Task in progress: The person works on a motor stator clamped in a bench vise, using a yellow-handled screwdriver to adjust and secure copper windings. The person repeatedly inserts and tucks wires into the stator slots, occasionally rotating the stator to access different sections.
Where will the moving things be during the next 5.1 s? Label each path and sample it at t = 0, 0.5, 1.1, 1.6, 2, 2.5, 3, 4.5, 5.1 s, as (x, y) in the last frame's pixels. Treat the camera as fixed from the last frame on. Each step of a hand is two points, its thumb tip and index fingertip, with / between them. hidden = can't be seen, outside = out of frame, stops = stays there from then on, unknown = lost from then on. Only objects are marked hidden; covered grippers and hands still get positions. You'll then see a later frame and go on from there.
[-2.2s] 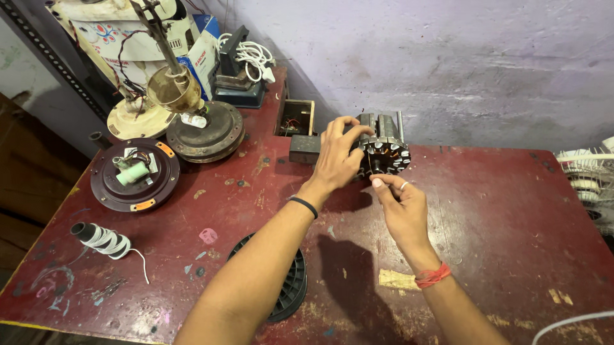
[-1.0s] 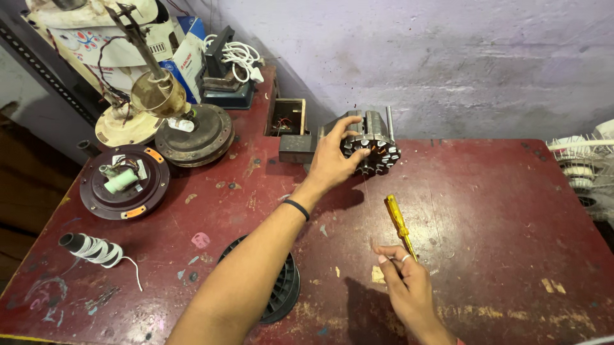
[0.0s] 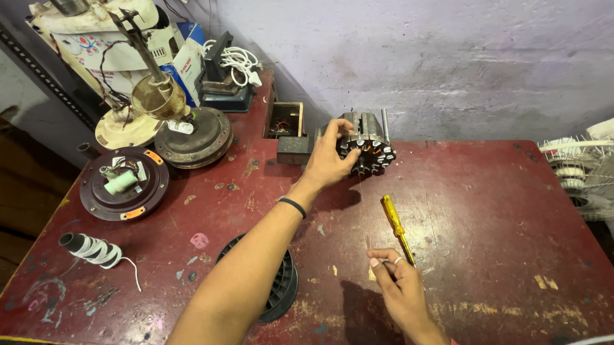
thin copper wire: (367, 235) (365, 237) (368, 252) (369, 227) (370, 206) (371, 180) (384, 145) (367, 180) (358, 171)
left hand: (357, 151)/(349, 127) (360, 152)/(351, 129) (354, 152)/(350, 126) (357, 152)/(357, 129) (335, 155)/(351, 140) (357, 163)/(358, 157) (364, 162)/(363, 148) (352, 165)/(366, 133) (354, 154)/(355, 132)
right hand: (373, 262)/(367, 256) (369, 266)/(361, 259) (373, 277)/(364, 273) (357, 280)/(356, 266) (349, 175)/(353, 166) (379, 187)/(373, 187) (402, 151)/(394, 148) (369, 188)/(371, 180) (360, 177)/(358, 172)

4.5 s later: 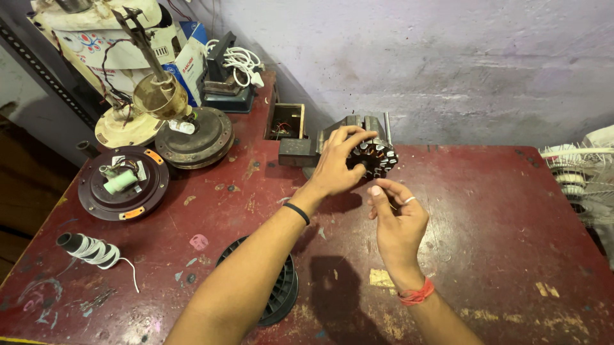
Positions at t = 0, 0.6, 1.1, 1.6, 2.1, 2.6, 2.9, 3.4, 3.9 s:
thin copper wire: (373, 182) (364, 173) (358, 175) (353, 177) (355, 180) (360, 181) (366, 181) (362, 190) (364, 193)
left hand: (358, 167)/(373, 135) (360, 156)/(362, 134) (364, 157)/(373, 131) (351, 147)/(358, 134) (358, 152)/(366, 130) (353, 149)/(356, 138) (352, 148)/(354, 138) (357, 154)/(356, 138) (360, 155)/(356, 139)
right hand: (375, 190)/(377, 182) (366, 178)/(364, 174) (358, 174)/(354, 173) (355, 183)/(355, 182) (358, 185)/(357, 185) (363, 186)/(360, 187) (372, 190)/(370, 194) (366, 202)/(364, 207) (366, 206)/(362, 209)

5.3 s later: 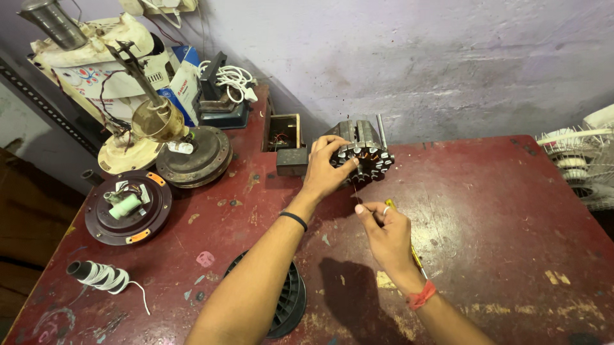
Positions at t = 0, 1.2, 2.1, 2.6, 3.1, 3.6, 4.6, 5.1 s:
yellow-handled screwdriver: (413, 251) (403, 239) (462, 189) (405, 193) (389, 193) (383, 195) (410, 196) (442, 201)
left hand: (355, 163)/(348, 147) (356, 162)/(353, 133) (354, 158)/(344, 133) (354, 158)/(346, 131) (354, 157)/(347, 132) (353, 159)/(347, 131) (345, 160)/(343, 132) (347, 157)/(334, 167)
right hand: (360, 209)/(357, 210) (396, 255)/(400, 243) (404, 193)/(407, 189) (377, 171)/(378, 164) (372, 170)/(375, 164) (368, 169)/(369, 168) (380, 173)/(379, 173) (426, 201)/(429, 205)

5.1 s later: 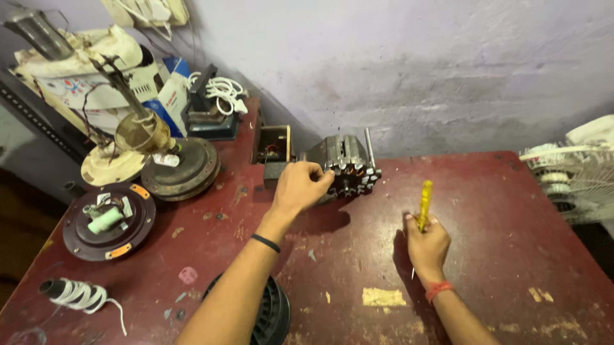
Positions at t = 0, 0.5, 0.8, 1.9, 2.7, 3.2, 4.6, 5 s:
yellow-handled screwdriver: (422, 220) (400, 220) (397, 222) (388, 229) stops
left hand: (330, 174)/(318, 183) (342, 205)/(336, 217) (346, 197)/(331, 205) (360, 250)/(359, 264) (336, 169)/(342, 189) (338, 170)/(339, 192) (337, 193)/(351, 198) (334, 199)/(350, 205)
right hand: (410, 217)/(413, 221) (393, 224)/(401, 215) (391, 224)/(399, 217) (340, 196)/(336, 181) (346, 177)/(353, 163) (346, 164)/(353, 160) (344, 178)/(339, 161) (344, 174)/(341, 162)

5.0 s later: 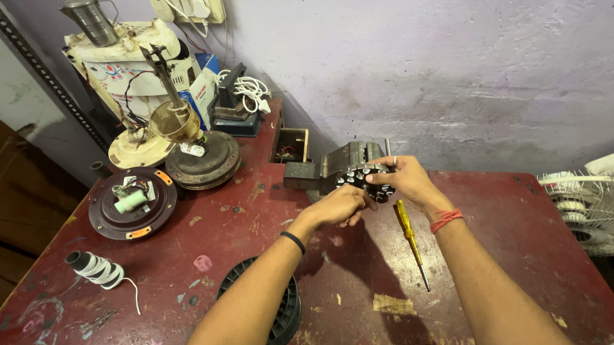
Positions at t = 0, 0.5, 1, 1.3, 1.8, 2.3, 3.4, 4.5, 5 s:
thin copper wire: hidden hidden hidden hidden hidden hidden (366, 180) (369, 169) (371, 165)
left hand: (359, 203)/(374, 211) (360, 215)/(371, 227) (360, 217)/(370, 232) (360, 221)/(370, 234) (362, 231)/(377, 245) (378, 250)/(393, 263) (362, 183)/(366, 196) (366, 167)/(363, 181) (366, 169)/(364, 177)
right hand: (371, 180)/(368, 167) (372, 183)/(369, 168) (369, 182)/(367, 170) (369, 182)/(368, 171) (367, 185)/(369, 164) (370, 196)/(366, 187) (373, 182)/(372, 176) (376, 167)/(370, 161) (376, 167)/(372, 163)

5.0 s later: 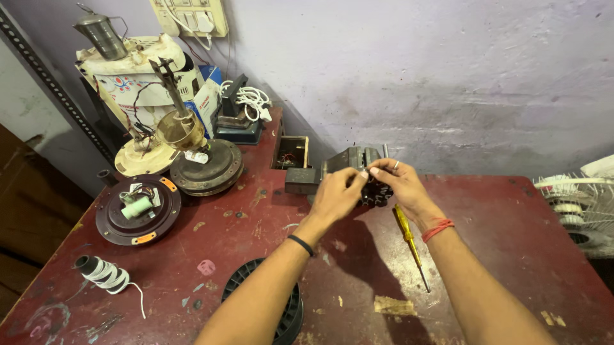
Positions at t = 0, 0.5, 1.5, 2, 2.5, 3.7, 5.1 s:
black plastic wire spool: (270, 304) (270, 304) (246, 258) (240, 279) (215, 304) (240, 301) (240, 301)
left hand: (364, 174)/(362, 182) (339, 171)/(333, 150) (279, 291)/(268, 244) (273, 270)/(231, 233) (257, 280)/(218, 269) (354, 181)/(355, 191) (358, 186)/(360, 181)
right hand: (374, 172)/(370, 168) (379, 172)/(376, 170) (377, 174)/(375, 170) (379, 173)/(376, 170) (381, 171)/(379, 170) (380, 177)/(382, 163) (377, 186)/(373, 164)

